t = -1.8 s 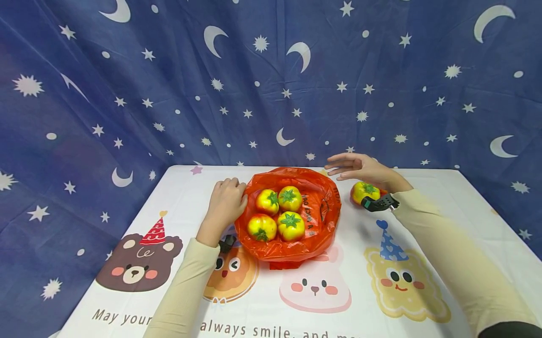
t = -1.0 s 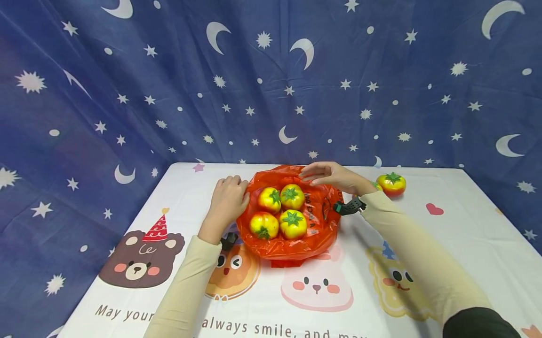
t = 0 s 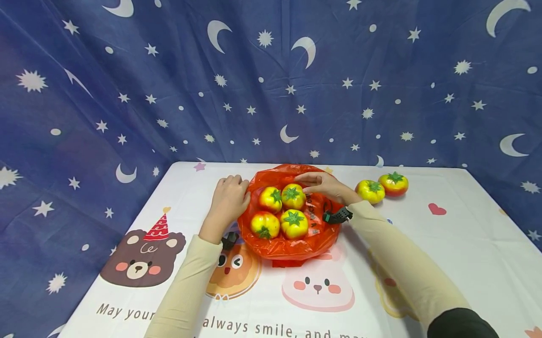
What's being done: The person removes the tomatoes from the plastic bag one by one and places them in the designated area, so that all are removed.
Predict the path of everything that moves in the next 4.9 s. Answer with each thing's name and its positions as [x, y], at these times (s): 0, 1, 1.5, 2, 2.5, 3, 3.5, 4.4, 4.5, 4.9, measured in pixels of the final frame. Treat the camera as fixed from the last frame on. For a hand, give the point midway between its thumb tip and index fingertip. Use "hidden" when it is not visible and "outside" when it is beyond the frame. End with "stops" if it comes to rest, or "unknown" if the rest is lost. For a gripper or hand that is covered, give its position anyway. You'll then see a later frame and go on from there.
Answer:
yellow-red tomato: [293, 196] [294, 198] [297, 199] [299, 200] [301, 200] [303, 199] [305, 199] [307, 198] stops
right hand: [298, 185] [298, 189] [300, 192] [301, 194] [302, 196] [303, 195] [306, 195] stops

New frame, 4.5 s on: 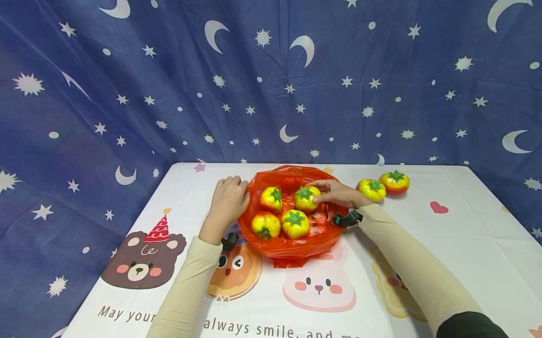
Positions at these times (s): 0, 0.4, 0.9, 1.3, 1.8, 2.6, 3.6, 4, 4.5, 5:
yellow-red tomato: [307, 198] [310, 197] [314, 193] [317, 190] [322, 185] [336, 182] [375, 172] [392, 166] [416, 161] [433, 163]
right hand: [308, 194] [310, 193] [314, 188] [317, 185] [321, 181] [336, 177] [377, 167] [393, 161] [421, 157] [438, 159]

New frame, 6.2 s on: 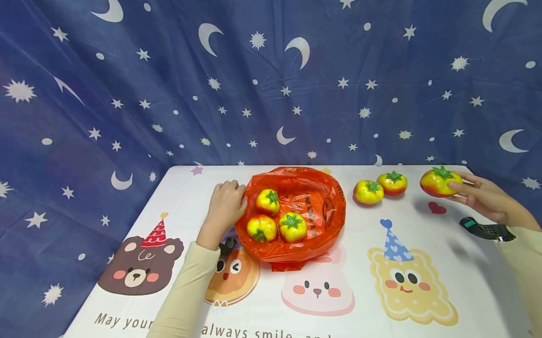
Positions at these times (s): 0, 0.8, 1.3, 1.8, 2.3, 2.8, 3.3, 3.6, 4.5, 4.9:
yellow-red tomato: hidden [444, 190] [447, 194] [445, 198] [446, 199] stops

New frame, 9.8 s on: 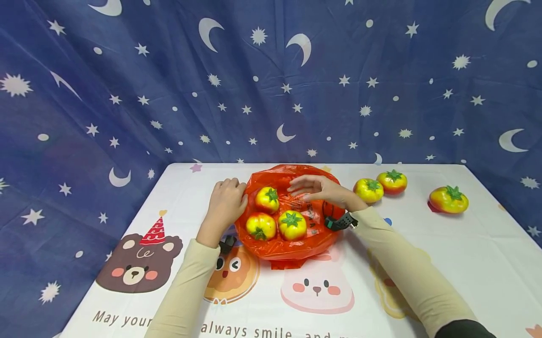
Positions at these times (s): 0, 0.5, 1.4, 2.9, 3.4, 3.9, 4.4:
right hand: [295, 192] [292, 203] [290, 214] [291, 209] [294, 212] stops

